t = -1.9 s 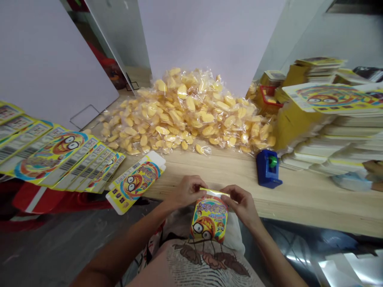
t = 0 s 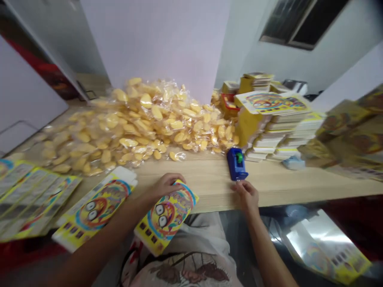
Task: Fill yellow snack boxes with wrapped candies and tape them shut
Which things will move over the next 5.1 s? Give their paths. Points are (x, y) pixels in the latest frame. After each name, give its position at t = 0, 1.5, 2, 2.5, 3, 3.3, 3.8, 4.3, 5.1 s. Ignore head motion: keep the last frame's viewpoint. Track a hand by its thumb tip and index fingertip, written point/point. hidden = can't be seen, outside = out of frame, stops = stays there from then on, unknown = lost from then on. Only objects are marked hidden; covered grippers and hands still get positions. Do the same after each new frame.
clear-wrapped yellow candies: hidden hidden (134, 112) (145, 111) (174, 163) (178, 169) (176, 182) (172, 185) hidden

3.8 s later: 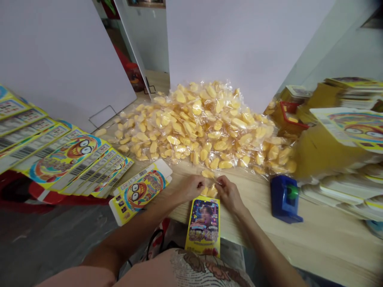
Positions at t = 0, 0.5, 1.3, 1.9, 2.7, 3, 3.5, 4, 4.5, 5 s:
yellow cartoon snack box: (204, 225) (204, 225) (204, 225) (204, 225) (204, 225) (204, 225) (205, 228) (207, 241) (205, 243) (209, 252)
clear-wrapped yellow candies: hidden hidden hidden (209, 168) (209, 188) (208, 192) hidden hidden hidden hidden
left hand: (202, 188)/(204, 191) (197, 189)/(198, 192) (209, 180)/(214, 173) (212, 165)/(211, 167) (203, 180)/(204, 177) (203, 187)/(204, 188) (202, 201)/(203, 186) (206, 225)/(204, 204) (203, 227)/(202, 202) (206, 222)/(206, 222)
right hand: (218, 184)/(218, 185) (211, 191)/(211, 186) (217, 168)/(210, 162) (213, 164)/(212, 165) (218, 184)/(219, 181) (215, 191)/(213, 191) (209, 201)/(206, 188) (205, 215)/(204, 216) (224, 232)/(229, 217) (227, 231)/(231, 223)

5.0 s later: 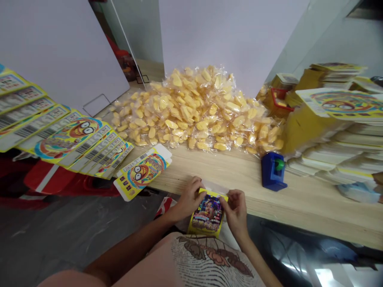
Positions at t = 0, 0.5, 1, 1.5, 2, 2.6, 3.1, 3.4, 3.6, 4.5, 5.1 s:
yellow cartoon snack box: (208, 212) (208, 211) (207, 210) (209, 211) (209, 212) (213, 207) (208, 199) (206, 196) (206, 195) (200, 204) (185, 202)
left hand: (204, 191)/(204, 191) (206, 190)/(205, 190) (204, 193)/(205, 193) (212, 191)/(212, 192) (209, 197)/(214, 193) (212, 193)/(213, 185) (215, 184)/(215, 179) (215, 183)/(213, 178) (215, 182)/(213, 176) (215, 195)/(219, 188) (182, 207)/(199, 192)
right hand: (222, 197)/(226, 192) (220, 196)/(219, 196) (220, 198)/(218, 196) (217, 191)/(220, 197) (221, 199)/(217, 197) (250, 191)/(248, 185) (280, 174)/(279, 176) (283, 182)/(279, 183) unknown

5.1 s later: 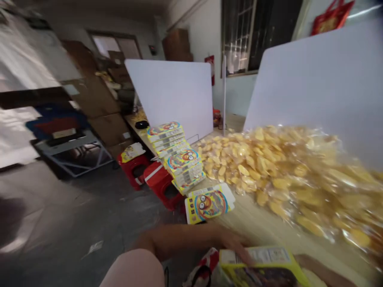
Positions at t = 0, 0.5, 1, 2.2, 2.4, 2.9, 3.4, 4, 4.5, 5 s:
yellow cartoon snack box: (260, 268) (183, 156) (187, 151) stops
yellow cartoon snack box: (209, 203) (209, 203) (211, 204) outside outside outside outside outside (266, 271) (260, 265)
left hand: (254, 272)/(275, 269) (196, 165)/(195, 155) (216, 221)/(218, 190) (286, 282)/(288, 256) (282, 271)/(282, 277) (286, 277)/(287, 280) (293, 284)/(293, 286) (299, 266)/(291, 255) (292, 258)/(285, 246) (302, 271)/(301, 265)

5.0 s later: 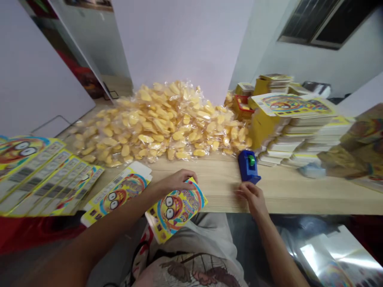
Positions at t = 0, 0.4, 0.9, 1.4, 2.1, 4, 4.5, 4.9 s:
yellow cartoon snack box: (177, 209) (174, 219) (177, 200) (181, 206) (181, 202) (181, 202) (181, 202) (179, 208)
clear-wrapped yellow candies: hidden hidden hidden hidden (168, 137) (192, 166) (188, 178) hidden
left hand: (195, 190)/(196, 186) (197, 198)/(200, 194) (189, 191)/(192, 180) (183, 228)/(189, 202) (164, 133)/(166, 129) (180, 149)/(180, 156) (182, 175)/(185, 170) (191, 187)/(184, 188)
right hand: (240, 184)/(240, 188) (197, 198)/(205, 201) (205, 194)/(193, 189) unknown

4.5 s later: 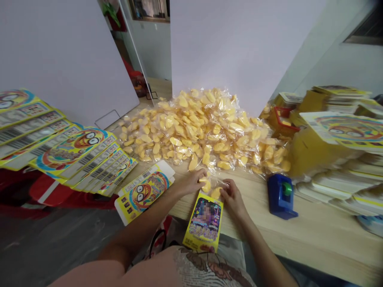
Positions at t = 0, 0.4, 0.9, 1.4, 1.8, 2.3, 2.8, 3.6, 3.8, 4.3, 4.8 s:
yellow cartoon snack box: (205, 221) (202, 222) (203, 222) (203, 222) (203, 222) (203, 222) (202, 228) (208, 235) (211, 234) (213, 242) (213, 239)
clear-wrapped yellow candies: hidden hidden (201, 160) (213, 169) (215, 175) (208, 194) hidden hidden hidden hidden hidden
left hand: (205, 183)/(209, 179) (213, 200)/(206, 199) (195, 163)/(196, 155) (211, 162)/(214, 168) (211, 165)/(210, 171) (204, 187)/(204, 191) (203, 202)/(203, 191) (205, 218)/(202, 197) (205, 217)/(205, 197) (212, 226)/(210, 200) (210, 225)/(210, 213)
right hand: (220, 189)/(221, 183) (213, 198)/(217, 206) (211, 174)/(206, 173) (214, 166)/(214, 168) (226, 170)/(226, 173) (213, 192)/(214, 197) (207, 207)/(213, 210) (224, 208)/(227, 201) (221, 222)/(227, 208) (217, 219)/(214, 204) (228, 222)/(235, 216)

